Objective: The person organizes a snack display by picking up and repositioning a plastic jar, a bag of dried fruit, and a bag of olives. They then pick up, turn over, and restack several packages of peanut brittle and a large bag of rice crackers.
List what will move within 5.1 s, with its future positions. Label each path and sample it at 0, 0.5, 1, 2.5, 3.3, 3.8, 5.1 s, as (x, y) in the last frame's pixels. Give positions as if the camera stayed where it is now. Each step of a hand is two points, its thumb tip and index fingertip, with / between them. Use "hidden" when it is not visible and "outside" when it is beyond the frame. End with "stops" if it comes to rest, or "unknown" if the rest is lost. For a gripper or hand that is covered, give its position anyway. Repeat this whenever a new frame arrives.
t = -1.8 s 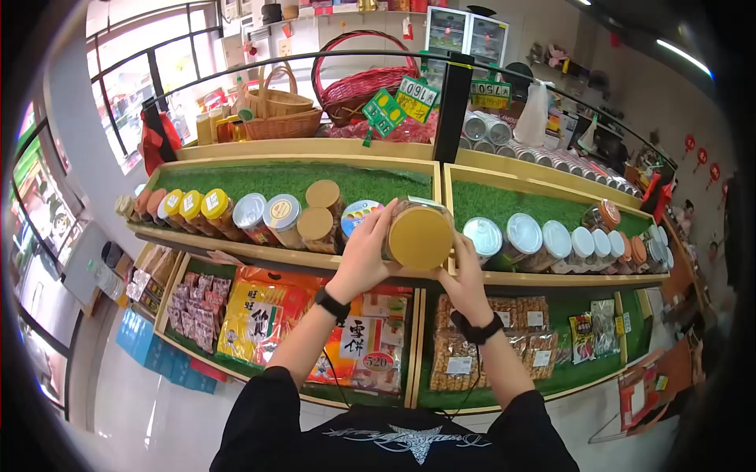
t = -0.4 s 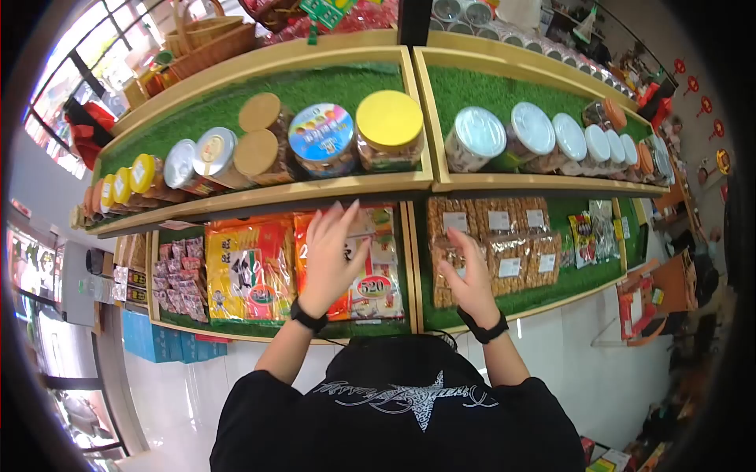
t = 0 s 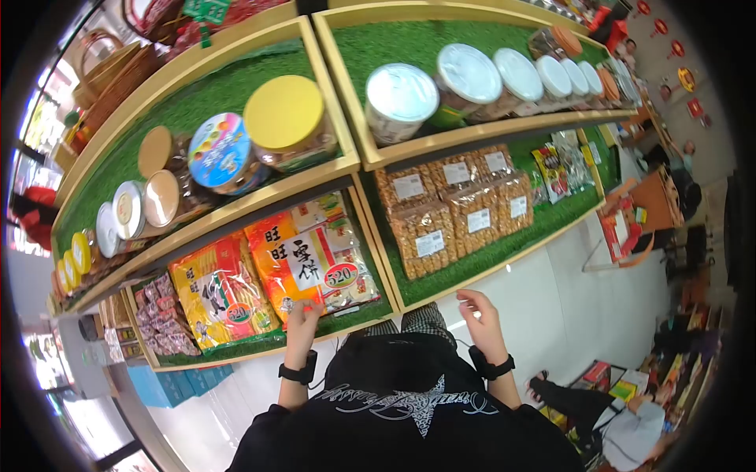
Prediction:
left hand: (320, 306)/(317, 307) (432, 301)/(427, 293) (566, 319)/(562, 310) (629, 214)/(624, 208) (617, 200)/(608, 196) (585, 181)/(573, 185) (586, 184)/(581, 187)
right hand: (463, 307)/(461, 294) (521, 319)/(523, 306) (598, 350)/(602, 342) (642, 248)/(641, 244) (645, 208)/(643, 202) (623, 184)/(618, 181) (604, 171)/(605, 173)

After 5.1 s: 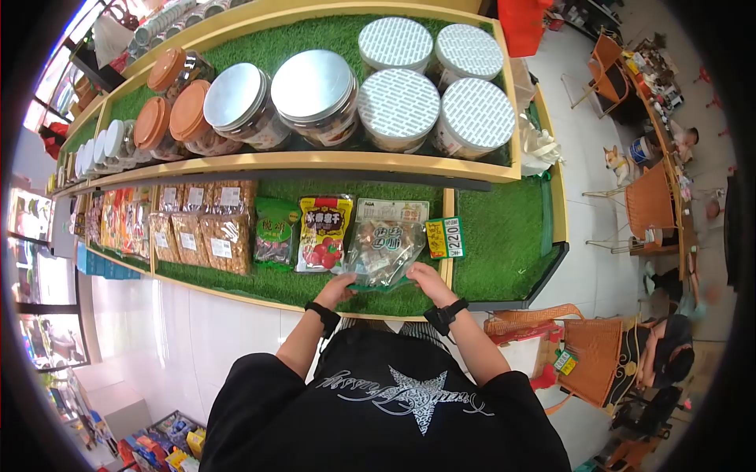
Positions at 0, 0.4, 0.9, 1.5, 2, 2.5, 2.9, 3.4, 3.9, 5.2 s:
clear snack bag with green trim: (385, 245) (379, 246) (471, 217) (537, 252) (520, 249) stops
yellow dried peach bag: (324, 234) (324, 234) (324, 234) (324, 234) (324, 234) (324, 234) (324, 234) (324, 234) (324, 234) (333, 258)
left hand: (354, 275)/(357, 276) (345, 267)/(348, 258) (447, 228)/(448, 216) (536, 240)/(534, 237) (508, 273)/(497, 272) (450, 289)/(440, 285) (394, 299)/(384, 296) (329, 305)/(328, 303) (287, 264)/(290, 262) (309, 262)/(312, 264)
right hand: (408, 272)/(409, 278) (414, 270)/(413, 275) (530, 263)/(530, 271) (573, 282)/(571, 284) (522, 293)/(519, 296) (515, 290)/(512, 289) (491, 298)/(487, 296) (453, 297)/(450, 296) (375, 269)/(372, 270) (341, 258)/(344, 263)

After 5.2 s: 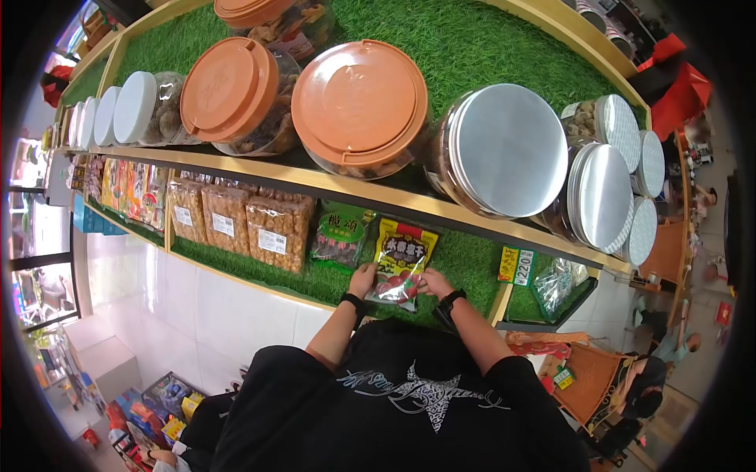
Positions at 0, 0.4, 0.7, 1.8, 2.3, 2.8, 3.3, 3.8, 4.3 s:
yellow dried peach bag: (402, 264) (406, 276) (437, 273) (548, 304) (558, 289) (560, 287) stops
left hand: (374, 265)/(372, 264) (386, 283)/(385, 282) (416, 280)/(413, 281) (549, 301)/(547, 300) (560, 289)/(554, 285) (529, 293)/(518, 288) (469, 296)/(467, 293) (357, 274)/(356, 269) (319, 260)/(321, 254)
right hand: (418, 271)/(417, 274) (423, 283)/(424, 281) (461, 291)/(464, 290) (566, 321)/(566, 318) (574, 304)/(574, 304) (566, 314)/(566, 310) (540, 314)/(537, 310) (490, 311)/(486, 307) (403, 288)/(399, 287)

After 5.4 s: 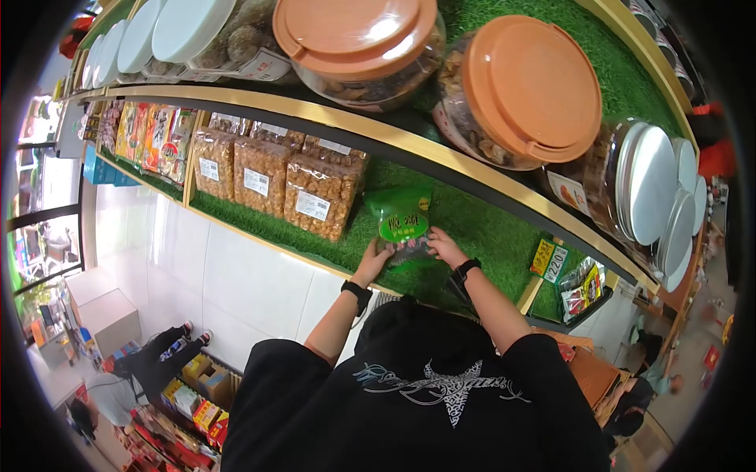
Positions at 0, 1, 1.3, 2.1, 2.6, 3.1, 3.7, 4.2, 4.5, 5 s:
green bag of olives: (403, 228) (444, 253) (498, 263) (567, 315) (584, 294) stops
left hand: (393, 249)/(381, 237) (435, 267)/(438, 263) (494, 286)/(496, 275) (577, 324)/(579, 306) (593, 308)/(592, 291) (595, 310)/(598, 295) (570, 301)/(560, 288) (482, 330)/(478, 310) (380, 370)/(365, 351) (307, 378)/(294, 365)
right hand: (427, 239)/(434, 225) (475, 263)/(473, 260) (533, 287)/(532, 274) (583, 336)/(586, 324) (599, 320)/(600, 312) (569, 327)/(578, 319) (572, 316)/(585, 302) (538, 323)/(549, 309) (494, 322)/(504, 308) (464, 304)/(468, 291)

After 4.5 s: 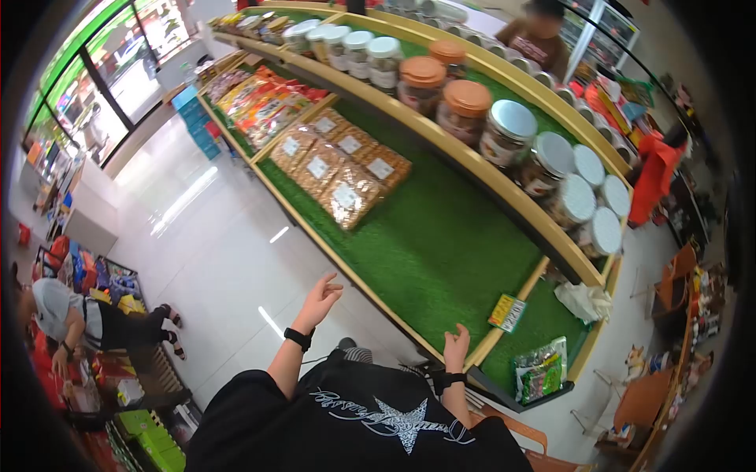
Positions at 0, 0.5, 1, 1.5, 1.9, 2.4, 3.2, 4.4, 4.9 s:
clear pack of peanut brittle: (351, 196) (351, 196) (351, 196) (351, 196) (351, 196) (350, 191) (353, 185) (428, 329) (462, 425)
left hand: (339, 292)/(335, 275) (269, 286)/(264, 274) (292, 223)/(290, 214) (318, 178)/(321, 174) (325, 168)/(329, 167) (335, 180)/(336, 186) (336, 177)/(348, 174) (392, 305)/(427, 288) (439, 395)/(467, 379)
right hand: (447, 333)/(458, 326) (424, 298)/(431, 293) (404, 265)/(409, 261) (389, 249)/(393, 249) (362, 219)/(370, 220) (357, 219)/(374, 222) (356, 205)/(373, 214) (386, 379)/(430, 379) (400, 451)/(439, 454)

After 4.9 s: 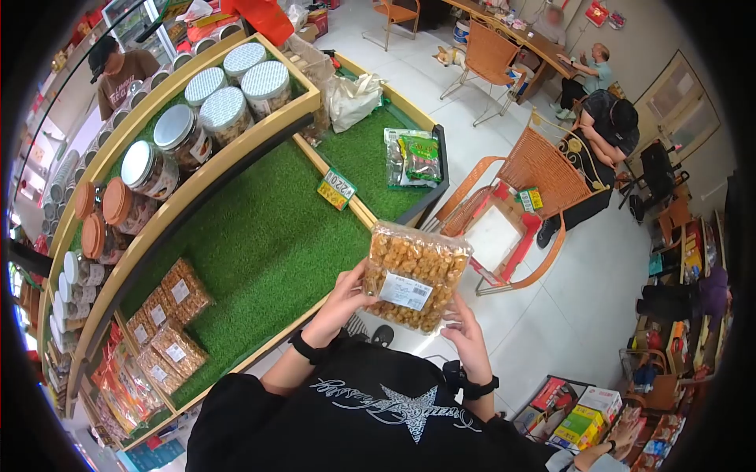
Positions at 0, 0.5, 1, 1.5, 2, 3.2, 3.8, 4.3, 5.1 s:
clear pack of peanut brittle: (412, 277) (401, 196) (365, 166) (382, 137) (371, 117) (371, 126) (373, 133) stops
left hand: (374, 297)/(368, 261) (361, 213)/(355, 185) (345, 181)/(327, 165) (379, 132)/(356, 135) (366, 106)/(355, 113) (371, 122)/(367, 130) (335, 176)/(329, 178) (340, 389)/(325, 387) (280, 462)/(273, 457)
right hand: (443, 333)/(455, 292) (436, 238)/(442, 202) (405, 178)/(398, 155) (415, 136)/(405, 123) (391, 105)/(387, 106) (392, 137)/(388, 125) (395, 199)/(389, 198) (342, 287)/(334, 287) (252, 358)/(255, 360)

